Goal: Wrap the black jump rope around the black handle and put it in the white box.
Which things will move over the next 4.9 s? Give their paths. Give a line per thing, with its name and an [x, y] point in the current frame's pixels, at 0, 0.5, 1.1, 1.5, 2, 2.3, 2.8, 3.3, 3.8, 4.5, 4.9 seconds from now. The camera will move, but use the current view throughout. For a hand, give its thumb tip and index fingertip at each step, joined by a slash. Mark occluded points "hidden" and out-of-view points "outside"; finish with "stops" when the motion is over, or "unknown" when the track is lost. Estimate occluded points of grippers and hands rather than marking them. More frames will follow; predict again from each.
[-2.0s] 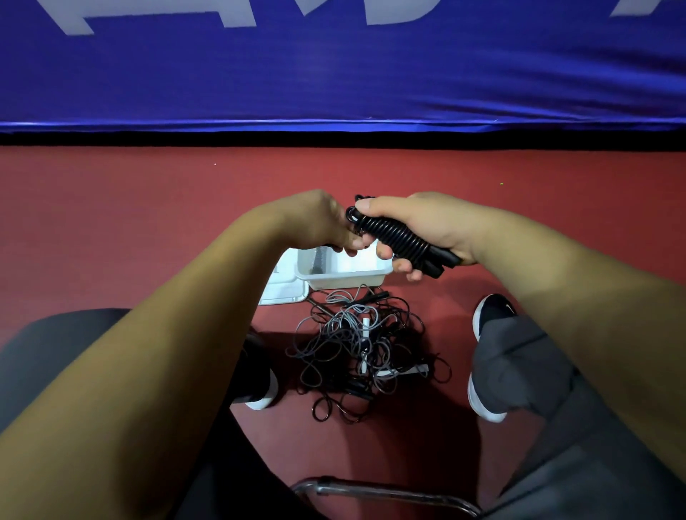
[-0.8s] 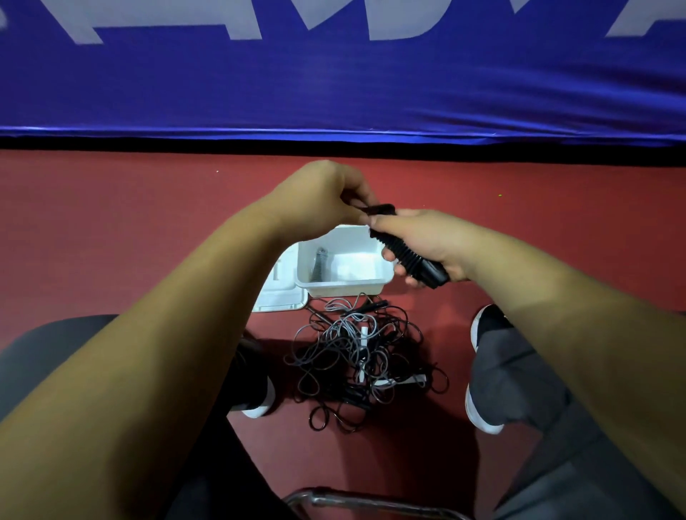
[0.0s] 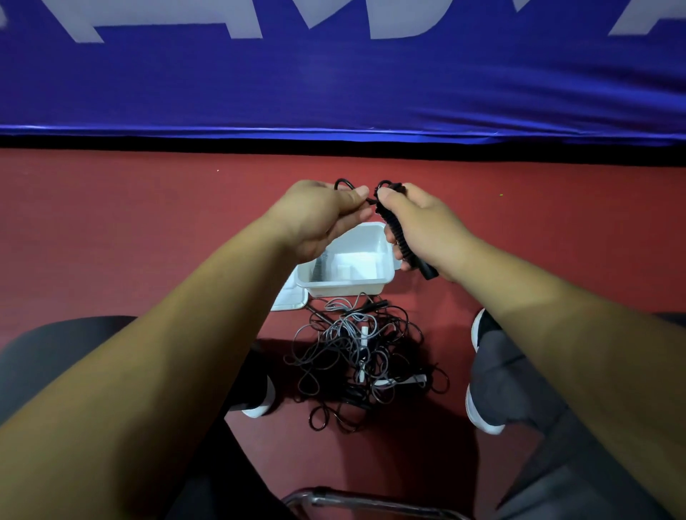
left hand: [364, 194]/[364, 199] [360, 193]/[368, 187] [354, 199]/[361, 197] [350, 205]/[361, 200] [356, 205]/[364, 199] [364, 191]/[357, 195] [364, 192]/[362, 198] [366, 202]/[362, 202] [369, 194]/[375, 193] [366, 193]/[373, 180] [369, 192]/[377, 181]
right hand: [381, 189]/[378, 205] [381, 194]/[379, 209] [379, 198]/[377, 207] [380, 193]/[376, 205] [377, 200]/[376, 215] [388, 171]/[378, 201] [387, 188]/[377, 198] [387, 188]/[375, 197] [384, 182]/[378, 193] [395, 184]/[375, 186] [395, 182]/[379, 193]

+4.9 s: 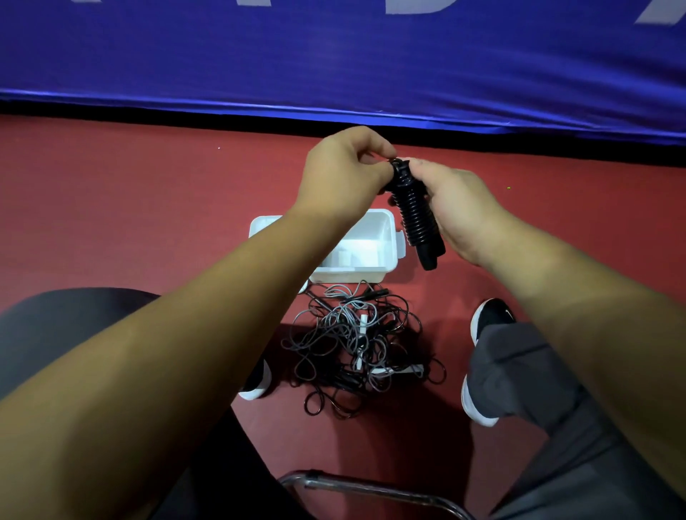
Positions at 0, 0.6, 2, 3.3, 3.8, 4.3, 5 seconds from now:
black jump rope with black handles: [417, 213] [418, 246] [417, 239] [359, 311] [352, 320] [347, 272] [349, 250]
left hand: [382, 173]/[392, 162] [375, 209]/[375, 213] [381, 178]/[386, 190] [341, 304]/[347, 299] [332, 306]/[342, 307] [320, 244]/[323, 244] [279, 246]/[286, 241]
right hand: [410, 164]/[391, 175] [394, 199]/[390, 240] [376, 219]/[394, 224] [353, 323]/[368, 310] [354, 327]/[360, 318] [338, 266]/[347, 268] [346, 235]/[350, 249]

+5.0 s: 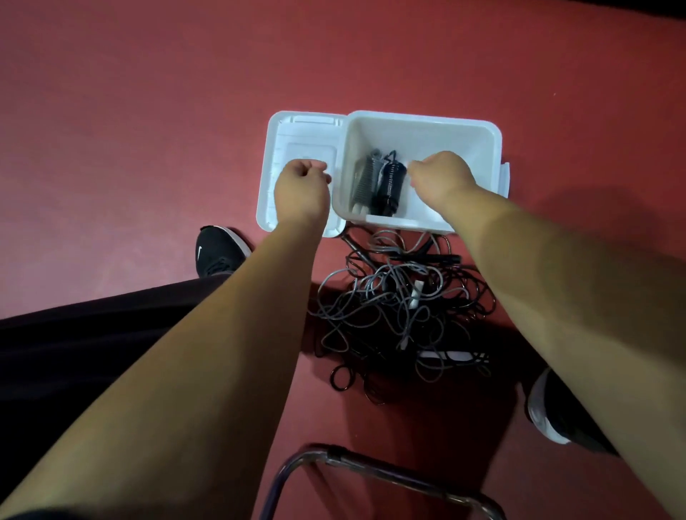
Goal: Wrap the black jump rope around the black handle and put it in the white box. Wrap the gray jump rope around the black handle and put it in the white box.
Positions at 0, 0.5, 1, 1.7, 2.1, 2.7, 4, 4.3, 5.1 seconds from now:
gray jump rope with black handles: [375, 281] [374, 291] [386, 325] hidden hidden hidden outside outside outside
left hand: [310, 178]/[322, 169] [353, 284]/[334, 298] [366, 261]/[362, 276] unknown
right hand: [417, 165]/[419, 188] [431, 214]/[417, 216] [454, 271]/[445, 284] [614, 359]/[636, 170] unknown

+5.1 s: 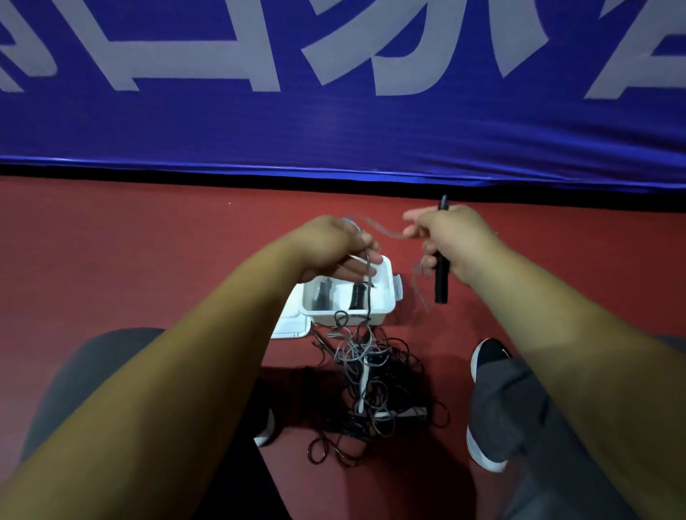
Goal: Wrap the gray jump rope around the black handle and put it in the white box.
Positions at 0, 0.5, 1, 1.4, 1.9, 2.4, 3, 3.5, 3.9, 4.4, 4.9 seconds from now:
gray jump rope with black handles: [437, 263] [409, 274] [423, 242] [432, 279] [415, 279] [441, 248] [441, 276] [418, 265] [431, 231] [441, 275] [408, 296]
left hand: [367, 238]/[374, 251] [327, 188]/[351, 200] [359, 297]/[369, 303] [367, 235]/[372, 247] [327, 185]/[338, 193] [385, 289]/[396, 289] [369, 214]/[381, 222] [334, 187]/[356, 197] [371, 293]/[381, 294] [374, 243]/[377, 259] [360, 217]/[366, 228]
right hand: [417, 221]/[405, 218] [368, 239]/[362, 257] [404, 180]/[388, 192] [417, 253]/[410, 256] [379, 265]/[370, 270] [415, 210]/[402, 207] [406, 228]/[401, 247] [381, 224]/[376, 242] [424, 170]/[412, 181] [406, 247]/[396, 248] [369, 280]/[362, 280]

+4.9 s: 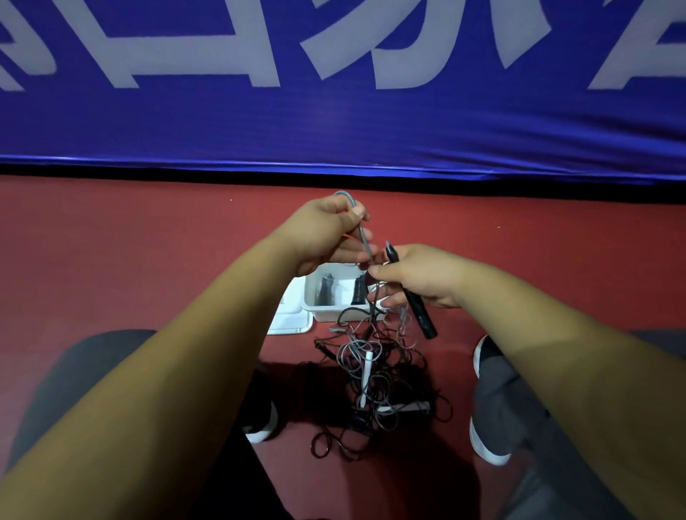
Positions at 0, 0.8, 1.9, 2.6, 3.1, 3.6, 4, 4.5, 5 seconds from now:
gray jump rope with black handles: [409, 289] [408, 288] [425, 267] [393, 282] [393, 294] [400, 276] [389, 225] [454, 168] [440, 188]
left hand: [361, 210]/[367, 221] [321, 172]/[332, 178] [399, 273]/[401, 274] [360, 237]/[364, 239] [350, 239]/[350, 236] [362, 239]/[366, 239] [356, 202]/[357, 208] [349, 268]/[346, 272] [356, 163]/[363, 172]
right hand: [370, 274]/[364, 273] [370, 281]/[354, 277] [416, 223]/[408, 226] [370, 236]/[368, 265] [361, 286]/[360, 284] [383, 278]/[384, 281] [396, 239]/[404, 246] [433, 167]/[428, 196] [420, 195]/[423, 218]

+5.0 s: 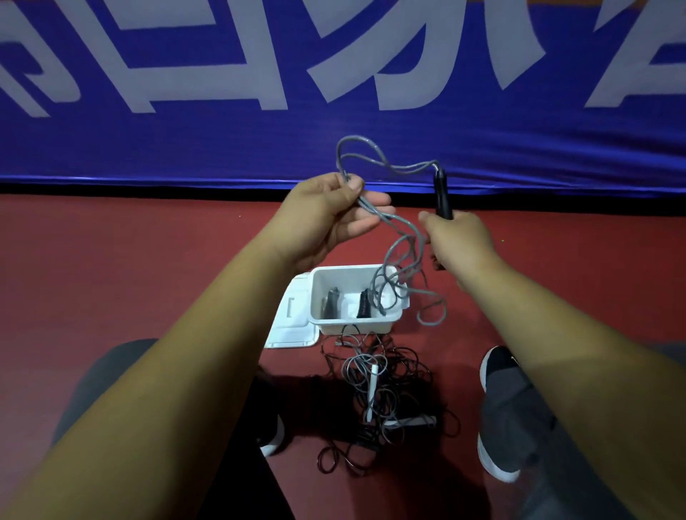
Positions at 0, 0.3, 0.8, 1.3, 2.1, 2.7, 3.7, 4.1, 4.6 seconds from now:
gray jump rope with black handles: [439, 206] [432, 208] [389, 226] [395, 225] [387, 233] [387, 230] [394, 215] [425, 163] [459, 138]
left hand: [359, 184]/[366, 192] [345, 279]/[346, 284] [368, 231]/[369, 225] [365, 194]/[377, 219] [372, 207]/[382, 199] [375, 201]/[378, 200] [345, 186]/[350, 206] [386, 293]/[416, 282] [380, 241]/[391, 248]
right hand: [421, 212]/[424, 234] [417, 214]/[421, 237] [386, 237]/[406, 251] [390, 241]/[411, 251] [353, 257]/[368, 239] [376, 259]/[373, 246] [374, 237]/[376, 241] [392, 183]/[392, 190] [427, 156]/[422, 162]

